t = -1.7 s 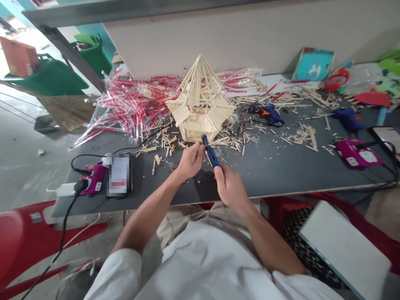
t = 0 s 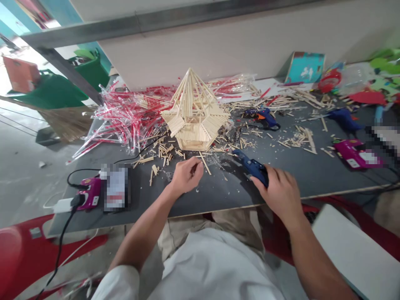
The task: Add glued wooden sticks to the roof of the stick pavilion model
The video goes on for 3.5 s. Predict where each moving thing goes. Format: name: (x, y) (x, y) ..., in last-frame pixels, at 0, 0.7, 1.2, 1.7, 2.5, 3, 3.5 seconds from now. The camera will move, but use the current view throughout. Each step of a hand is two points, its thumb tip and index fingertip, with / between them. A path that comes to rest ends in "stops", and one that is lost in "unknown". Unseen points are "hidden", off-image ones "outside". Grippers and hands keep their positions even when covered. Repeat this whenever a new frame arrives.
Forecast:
short wooden stick piece: (201, 159) (191, 135) (172, 98) (178, 95) (188, 98) (193, 97) hidden
left hand: (202, 164)/(201, 172) (189, 139)/(193, 139) (173, 102)/(174, 107) (177, 98)/(177, 103) (189, 104)/(188, 111) (193, 100)/(200, 96) (227, 130)/(229, 132)
right hand: (253, 178)/(265, 166) (243, 150)/(242, 138) (200, 110)/(205, 96) (198, 99)/(203, 84) (184, 91)/(190, 99) (190, 96)/(195, 102) (183, 126)/(180, 130)

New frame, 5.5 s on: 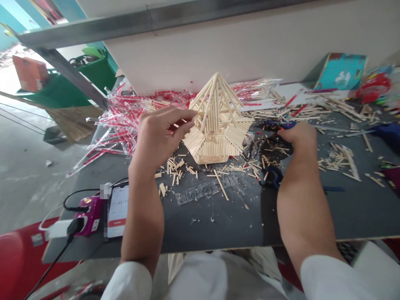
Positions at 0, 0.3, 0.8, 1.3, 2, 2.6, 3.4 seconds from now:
blue hot glue gun with orange trigger: hidden (296, 115) (320, 74) (297, 69) (256, 90) (253, 92) (253, 93)
short wooden stick piece: (196, 119) (195, 119) (199, 120) (200, 119) (205, 122) stops
left hand: (192, 124)/(199, 114) (191, 122)/(195, 116) (198, 126)/(200, 116) (197, 125)/(198, 114) (204, 126)/(203, 117) (205, 127)/(203, 119) (205, 127)/(205, 120)

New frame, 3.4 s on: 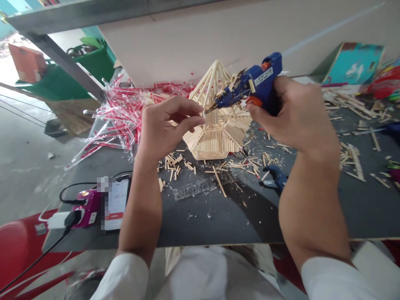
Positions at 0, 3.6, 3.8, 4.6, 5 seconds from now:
blue hot glue gun with orange trigger: (256, 83) (278, 122) (278, 123) (275, 131) (275, 131)
left hand: (203, 121)/(203, 112) (202, 124)/(196, 122) stops
right hand: (251, 108)/(271, 107) (269, 126)/(286, 122) unknown

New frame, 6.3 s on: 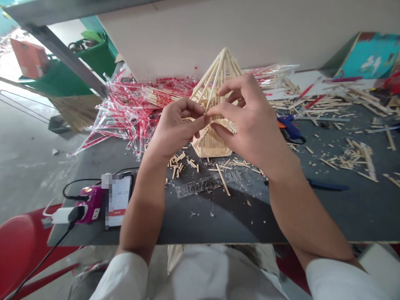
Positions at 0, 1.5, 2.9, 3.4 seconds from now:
left hand: (208, 119)/(201, 115) (206, 119)/(203, 117) (198, 115)/(198, 113) (208, 115)/(202, 115)
right hand: (215, 120)/(206, 118) (218, 107)/(214, 105) (296, 53)/(293, 54) (274, 74)/(279, 74)

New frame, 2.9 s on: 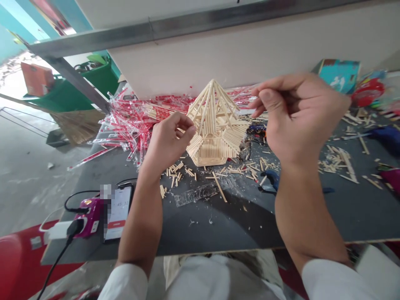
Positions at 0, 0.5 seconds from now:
left hand: (194, 130)/(194, 127) (202, 129)/(197, 129)
right hand: (261, 88)/(259, 89) (250, 100)/(253, 100)

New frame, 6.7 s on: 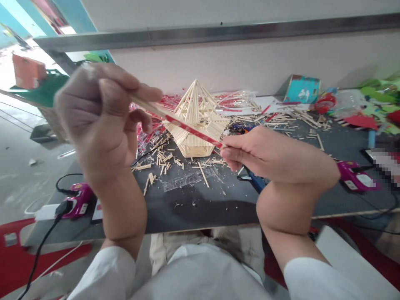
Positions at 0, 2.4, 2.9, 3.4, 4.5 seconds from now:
red and clear chopstick wrapper: (193, 132) (149, 128) hidden hidden hidden
long wooden chopstick: (178, 123) (229, 100) (213, 129) (226, 156) (243, 102)
long wooden chopstick: (178, 125) (229, 101) (213, 130) (224, 158) (200, 157)
left hand: (133, 76)/(146, 88) (155, 131)/(145, 129) (188, 110)/(197, 97) (220, 159)/(214, 161) (192, 161)/(191, 167)
right hand: (221, 153)/(234, 166) (246, 133)/(249, 146) (237, 146)/(244, 156) (231, 159)/(231, 166) (285, 111)/(274, 111)

